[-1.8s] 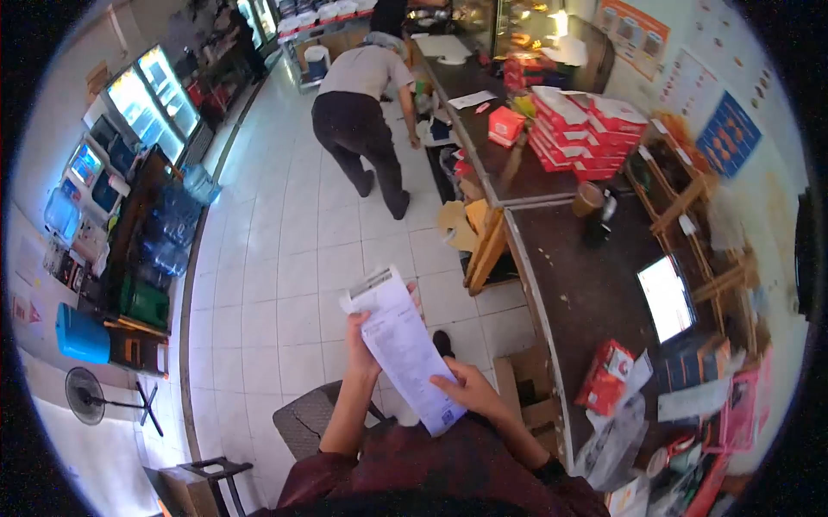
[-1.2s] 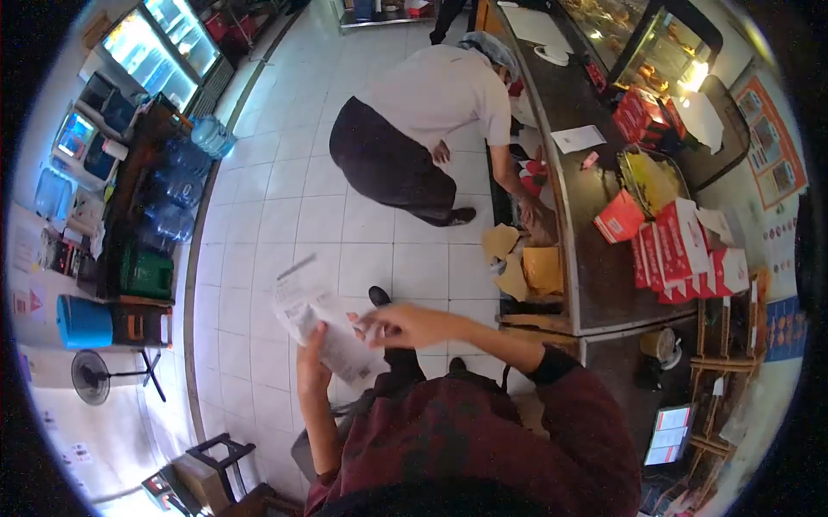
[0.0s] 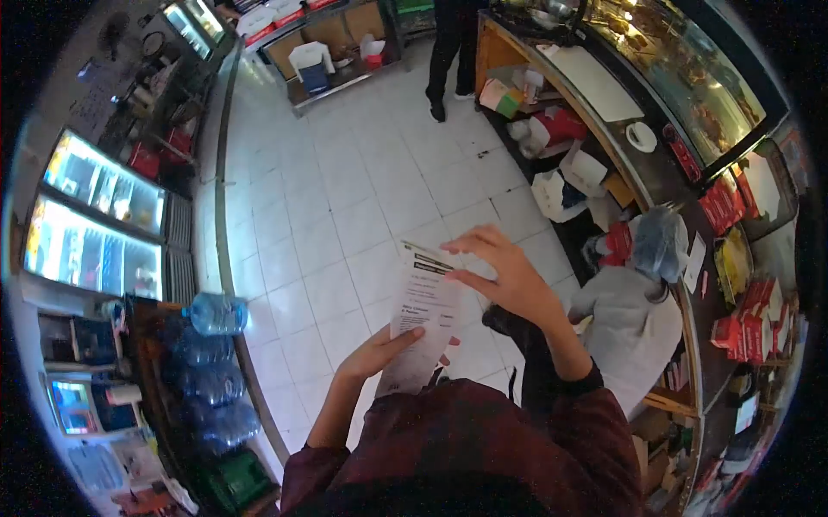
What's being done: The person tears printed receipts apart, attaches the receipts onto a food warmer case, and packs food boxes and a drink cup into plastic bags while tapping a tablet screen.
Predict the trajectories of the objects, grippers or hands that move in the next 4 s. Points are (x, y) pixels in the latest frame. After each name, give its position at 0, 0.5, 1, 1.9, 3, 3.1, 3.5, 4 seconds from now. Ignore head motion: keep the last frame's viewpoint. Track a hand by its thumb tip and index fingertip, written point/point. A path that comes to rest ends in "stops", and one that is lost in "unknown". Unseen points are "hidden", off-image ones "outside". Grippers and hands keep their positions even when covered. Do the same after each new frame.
printed receipt 1: (420, 317) (476, 128) (562, 35) outside outside outside outside outside
printed receipt 2: hidden hidden hidden (560, 26) (559, 6) (561, 4) outside (601, 6)
left hand: (424, 328)/(442, 325) (478, 115)/(490, 131) (552, 31)/(558, 44) (568, 8)/(573, 16) outside outside outside outside/(608, 0)
right hand: (457, 276)/(456, 245) (512, 89)/(522, 79) outside outside outside outside outside outside

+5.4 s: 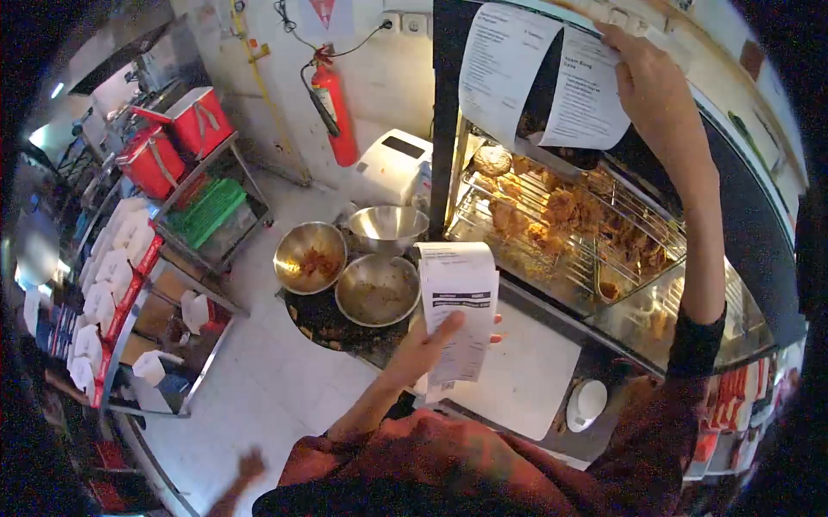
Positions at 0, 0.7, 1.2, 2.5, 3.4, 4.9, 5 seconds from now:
printed receipt 3: (459, 310) (463, 296) (510, 323) (652, 135) stops
long printed receipt: hidden hidden hidden (534, 346) (650, 219) (689, 173) (689, 173)
printed receipt 5: hidden hidden hidden (517, 311) (548, 320) (757, 238) (751, 232)
left hand: (460, 313)/(477, 304) (458, 313)/(458, 303) (509, 318)/(507, 304) (524, 346)/(530, 340) (556, 325)/(562, 322) (597, 418)/(606, 407) (589, 415)/(597, 406)
right hand: (624, 58)/(603, 25) (477, 304)/(487, 275) (566, 291)/(572, 263) (575, 299)/(574, 273) (759, 178)/(753, 157) (784, 216)/(782, 200) (779, 225)/(774, 204)

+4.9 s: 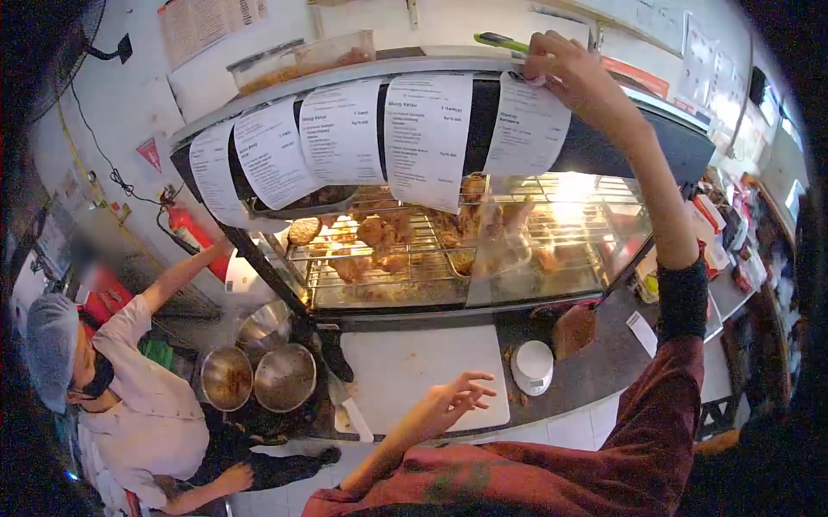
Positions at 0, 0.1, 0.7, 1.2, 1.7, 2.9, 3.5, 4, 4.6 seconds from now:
red food box: hidden hidden hidden hidden (741, 276) (741, 276) (741, 276) (741, 275) (762, 281)
left hand: (479, 394)/(488, 378) (471, 395)/(480, 381) (505, 429)/(512, 426) (613, 439)/(614, 438) (666, 361)/(662, 360) (742, 287)/(741, 289) (758, 253)/(756, 252) (756, 254)/(755, 252) (755, 246)/(753, 247)
right hand: (549, 76)/(534, 64) (552, 89)/(528, 76) (590, 166)/(621, 118) (574, 469)/(580, 467) (650, 425)/(647, 425) (751, 272)/(751, 271) (759, 271)/(756, 268) (746, 279)/(742, 264) (768, 277)/(763, 270)

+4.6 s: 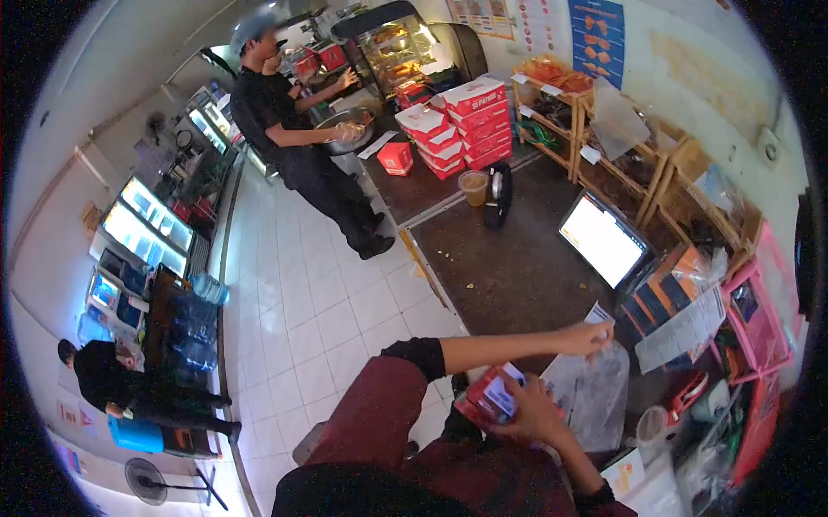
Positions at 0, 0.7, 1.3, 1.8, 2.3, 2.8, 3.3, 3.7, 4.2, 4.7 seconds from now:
red food box: (493, 397) (540, 414) (523, 425) (561, 406) (583, 401) (602, 358) (667, 239) (607, 351) (591, 415) (598, 403)
clear plastic bag: (590, 392) (575, 379) (584, 392) (587, 387) (594, 393) (596, 373) (626, 234) (627, 313) (591, 423) (584, 427)
left hand: (607, 346)/(605, 342) (518, 371)/(520, 368) (524, 364)/(526, 364) (523, 375)/(523, 375) (548, 415)/(546, 409) (505, 315)/(518, 307) (516, 340)/(514, 320) (589, 362)/(578, 314) (578, 502)/(595, 484) (543, 463)/(552, 458)
right hand: (495, 424)/(510, 369) (545, 443)/(516, 412) (534, 455)/(507, 428) (555, 437)/(549, 393) (563, 423)/(591, 380) (602, 397)/(631, 338) (665, 273)/(683, 168) (602, 383)/(623, 310) (568, 441)/(607, 403) (574, 427)/(613, 388)

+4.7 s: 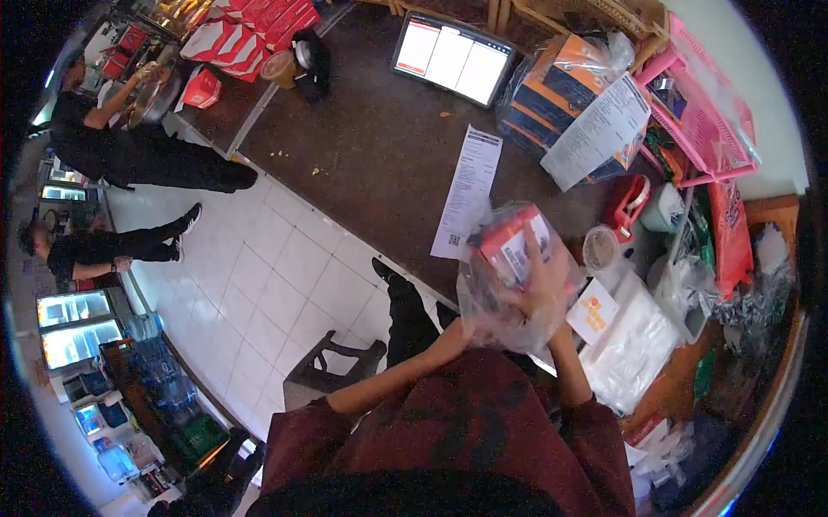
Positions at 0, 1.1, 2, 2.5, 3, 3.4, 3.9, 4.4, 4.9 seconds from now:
red food box: (517, 249) (541, 309) (541, 309) (521, 309) (522, 297) (512, 283) (513, 293) (493, 278) (546, 307)
clear plastic bag: (515, 282) (569, 319) (515, 309) (520, 324) (516, 326) (532, 314) (512, 320) (500, 277) (524, 307)
white card with orange print: (593, 311) (593, 311) (563, 369) (520, 301) (511, 295) (518, 289) (516, 288) hidden hidden
left hand: (487, 336)/(497, 325) (498, 247)/(510, 236) (492, 318)/(492, 279) (472, 317)/(465, 292) (489, 317)/(492, 263) (522, 340)/(531, 329) (476, 348)/(473, 310) (480, 300)/(492, 293) (517, 280)/(509, 238)
right hand: (499, 289)/(528, 227) (641, 389)/(655, 374) (618, 403)/(591, 313) (542, 372)/(563, 352) (544, 355)/(576, 301) (557, 324)/(564, 289) (488, 323)/(477, 307) (509, 286)/(509, 274) (511, 288)/(517, 265)

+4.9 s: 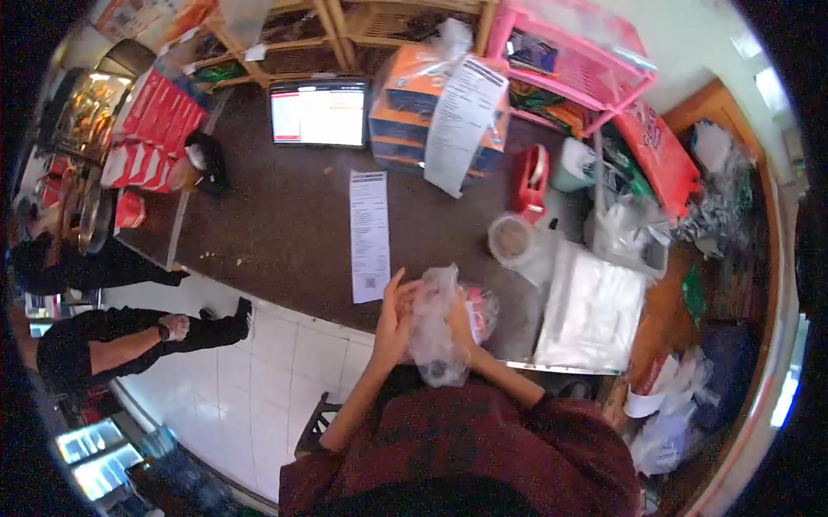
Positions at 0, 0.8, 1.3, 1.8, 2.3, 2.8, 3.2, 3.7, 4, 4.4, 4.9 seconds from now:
red food box: (468, 314) (441, 316) (435, 317) (429, 314) (434, 310) (431, 311) (435, 312) (435, 313) (439, 310) (447, 309) (498, 297)
clear plastic bag: (444, 323) (451, 319) (443, 321) (443, 329) (428, 304) (420, 307) (424, 308) (425, 319) (437, 314) (432, 320) (491, 296)
white card with orange print: hidden (451, 315) (445, 315) (433, 303) (430, 313) (430, 314) (434, 315) (436, 314) (439, 313) (445, 315) (490, 306)
left hand: (419, 304)/(400, 268) (441, 327)/(436, 311) (434, 331)/(427, 317) (433, 330)/(437, 318) (424, 316)/(412, 303) (426, 315)/(409, 294) (431, 321)/(413, 304) (429, 332)/(424, 314) (428, 332)/(424, 309) (420, 329)/(421, 305) (468, 247)/(471, 234)
right hand: (431, 309)/(429, 285) (579, 156)/(584, 153) (594, 145)/(597, 144) (456, 321)/(452, 313) (433, 330)/(435, 312) (437, 313)/(439, 308) (440, 309)/(437, 308) (443, 318)/(440, 314) (458, 307)/(454, 307) (502, 283)/(504, 278) (550, 283)/(551, 273)

